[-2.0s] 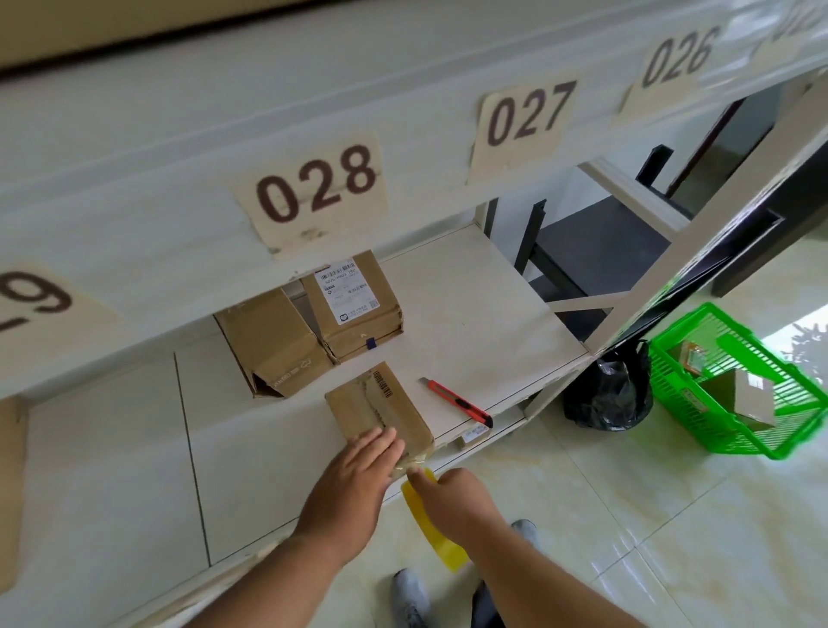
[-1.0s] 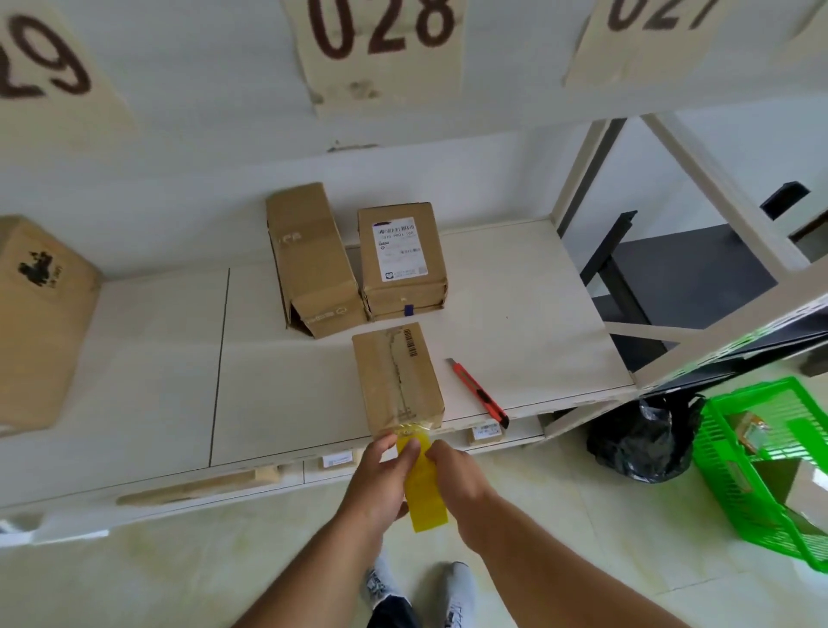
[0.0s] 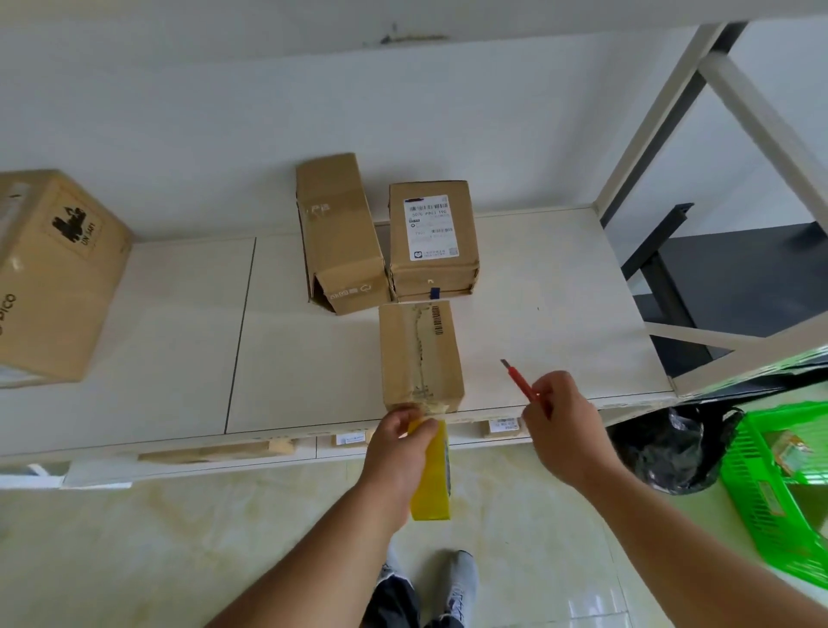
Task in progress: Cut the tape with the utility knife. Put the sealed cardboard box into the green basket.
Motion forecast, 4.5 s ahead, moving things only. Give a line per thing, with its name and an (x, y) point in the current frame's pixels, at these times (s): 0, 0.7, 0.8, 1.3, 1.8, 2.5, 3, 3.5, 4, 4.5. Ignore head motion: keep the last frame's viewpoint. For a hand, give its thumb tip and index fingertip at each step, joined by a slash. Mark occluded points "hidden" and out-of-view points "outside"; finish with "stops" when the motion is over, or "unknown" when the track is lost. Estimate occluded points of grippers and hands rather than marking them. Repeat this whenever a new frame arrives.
small cardboard box with barcode: (420, 356) (418, 355) (417, 354) (418, 354) (415, 359) (415, 359) (415, 359) (410, 351) (413, 349) (437, 384)
yellow tape roll: (431, 471) (425, 471) (425, 469) (427, 474) (424, 475) (424, 474) (420, 474) (412, 477) (382, 496) (413, 465)
red utility knife: (527, 388) (452, 382) (448, 382) (449, 381) (450, 423) (441, 422) (479, 360) (495, 384) stops
left hand: (434, 415)/(424, 413) (434, 419)/(425, 415) (430, 419)/(422, 415) (424, 419)/(424, 420) (420, 416)/(423, 418) (418, 414)/(421, 418) (416, 414)/(418, 414) (409, 419)/(414, 425) (373, 437)/(380, 440) (394, 408)/(399, 380)
right hand: (536, 406)/(536, 400) (433, 400)/(440, 358) (430, 396)/(437, 360) (433, 394)/(442, 357) (465, 418)/(468, 439) (451, 414)/(463, 432) (497, 362)/(496, 348) (403, 416)/(408, 369) (409, 406)/(413, 359) (376, 474)/(399, 448)

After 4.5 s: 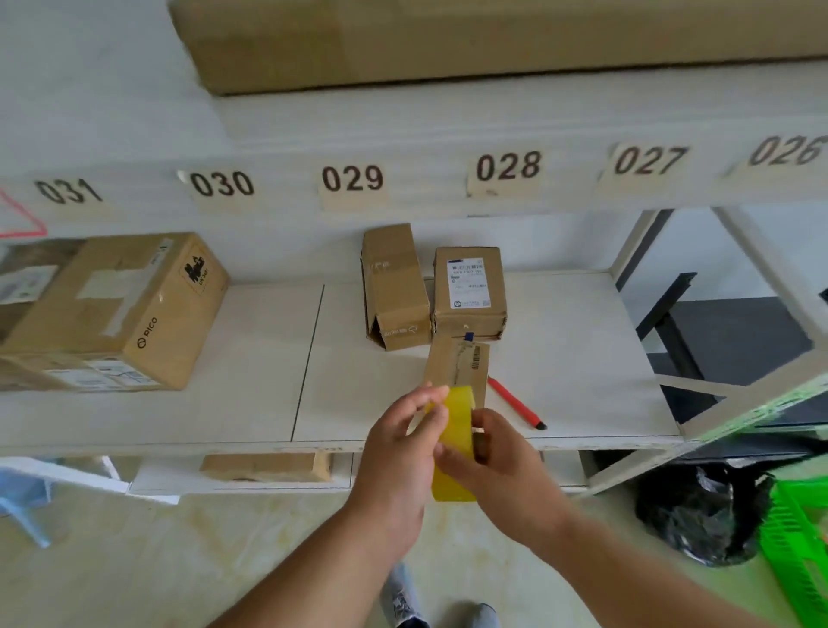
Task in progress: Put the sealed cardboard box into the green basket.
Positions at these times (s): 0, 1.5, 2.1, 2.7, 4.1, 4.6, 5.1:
yellow tape roll: (454, 443) (558, 504) (554, 487) (544, 478) (542, 453) (534, 436) (472, 421)
left hand: (443, 403)/(447, 383) (462, 336)/(472, 295) (545, 385)/(540, 354) (534, 386)/(527, 385) (486, 333)/(494, 340) (515, 342)/(501, 365) (471, 396)/(487, 415)
right hand: (429, 444)/(443, 434) (538, 454)/(533, 407) (532, 440)/(525, 386) (516, 436)/(521, 388) (537, 451)/(559, 345) (524, 464)/(555, 346) (486, 425)/(489, 368)

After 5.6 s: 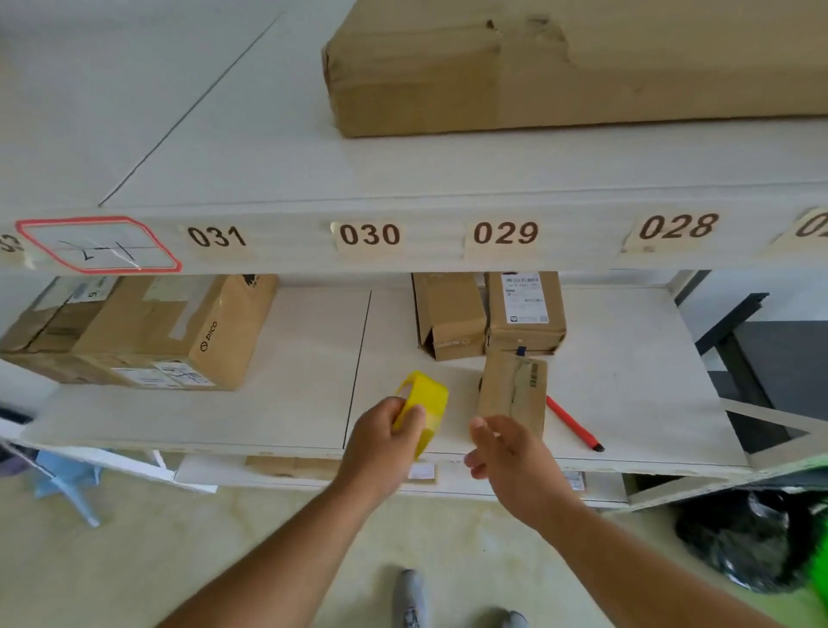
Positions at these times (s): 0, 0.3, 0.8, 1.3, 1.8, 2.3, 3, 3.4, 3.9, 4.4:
yellow tape roll: (422, 412) (323, 383) (313, 391) stops
left hand: (414, 404)/(403, 432) (346, 398)/(339, 404) (354, 395)/(352, 398) (502, 435)/(492, 435) (475, 420)/(460, 415) (478, 384)/(482, 392) stops
right hand: (475, 422)/(471, 436) (560, 445)/(549, 447) (581, 429)/(573, 425) (533, 430)/(522, 398) (525, 437)/(516, 400) (506, 431)/(502, 401) (499, 352)/(523, 364) (503, 367)/(538, 374) (510, 420)/(491, 387) (503, 385)/(525, 347)

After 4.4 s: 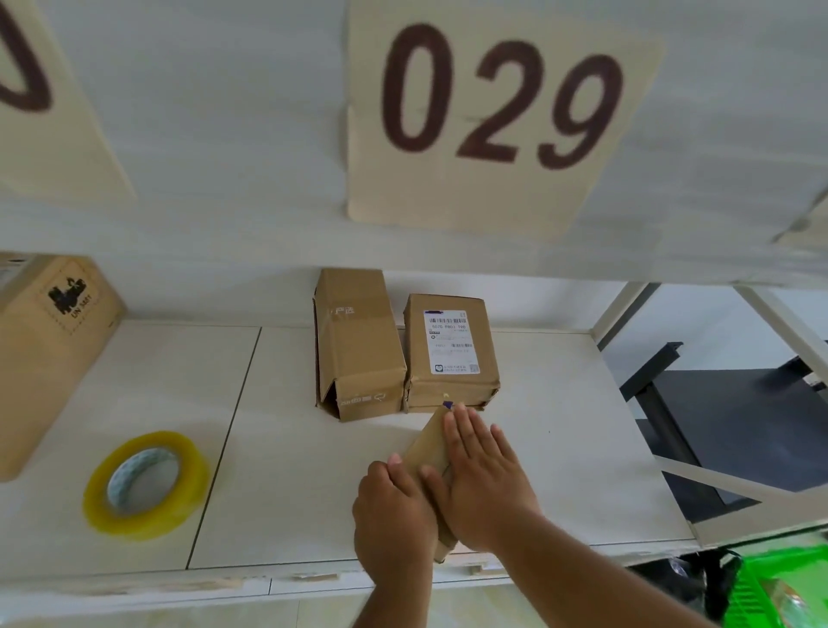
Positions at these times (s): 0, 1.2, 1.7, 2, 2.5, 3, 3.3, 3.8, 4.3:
small cardboard box with barcode: (435, 473) (433, 468) (428, 470) (562, 516) outside outside outside outside outside
left hand: (389, 457)/(399, 476) (388, 456)/(398, 473) (425, 523)/(420, 526) outside outside unknown
right hand: (427, 458)/(453, 404) (474, 537)/(452, 480) (530, 557)/(487, 554) outside outside unknown

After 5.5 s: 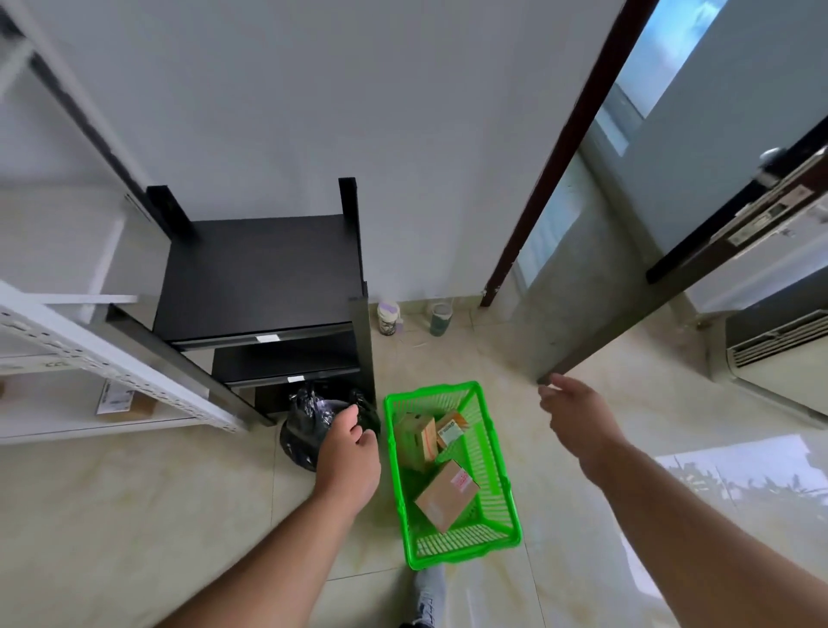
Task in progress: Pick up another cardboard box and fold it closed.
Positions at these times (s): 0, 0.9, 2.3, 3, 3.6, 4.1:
left hand: (364, 434)/(356, 410) outside outside outside outside outside
right hand: (543, 392)/(545, 376) outside outside outside outside outside

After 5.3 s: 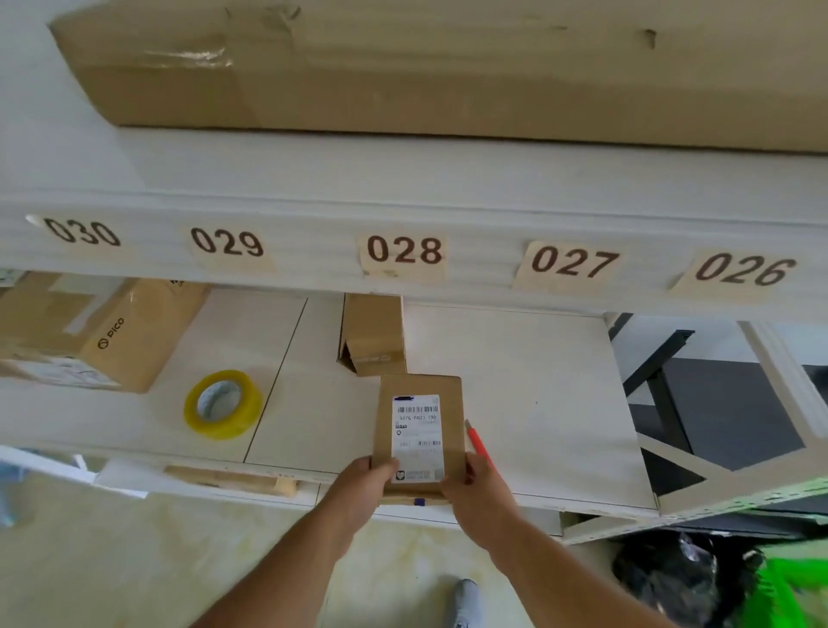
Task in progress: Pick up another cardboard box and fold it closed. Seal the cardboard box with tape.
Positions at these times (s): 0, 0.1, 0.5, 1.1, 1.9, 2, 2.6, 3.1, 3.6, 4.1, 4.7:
yellow tape roll: (222, 403) (222, 403) (222, 403) (222, 403) (222, 403) (222, 403) (222, 403) (222, 403) (221, 403) (256, 418) (258, 527)
cardboard box with white label: (419, 436) (425, 432) (396, 435) (402, 438) stops
left hand: (397, 459)/(404, 458) (401, 453)/(402, 448) (415, 496)/(411, 456) (386, 417)/(367, 385) (382, 397)/(374, 373) (379, 394)/(374, 372) (383, 394)/(372, 372) (380, 391)/(369, 373) (222, 429)/(228, 403) (234, 422)/(248, 417) (224, 579)/(248, 433)
right hand: (452, 486)/(436, 468) (448, 481)/(442, 470) (440, 445)/(425, 475) (439, 433)/(453, 404) (424, 407)/(443, 379) (430, 404)/(446, 378) (415, 405)/(442, 377) (416, 426)/(433, 403) (476, 428)/(495, 413) (333, 456)/(337, 414) (208, 617)/(258, 583)

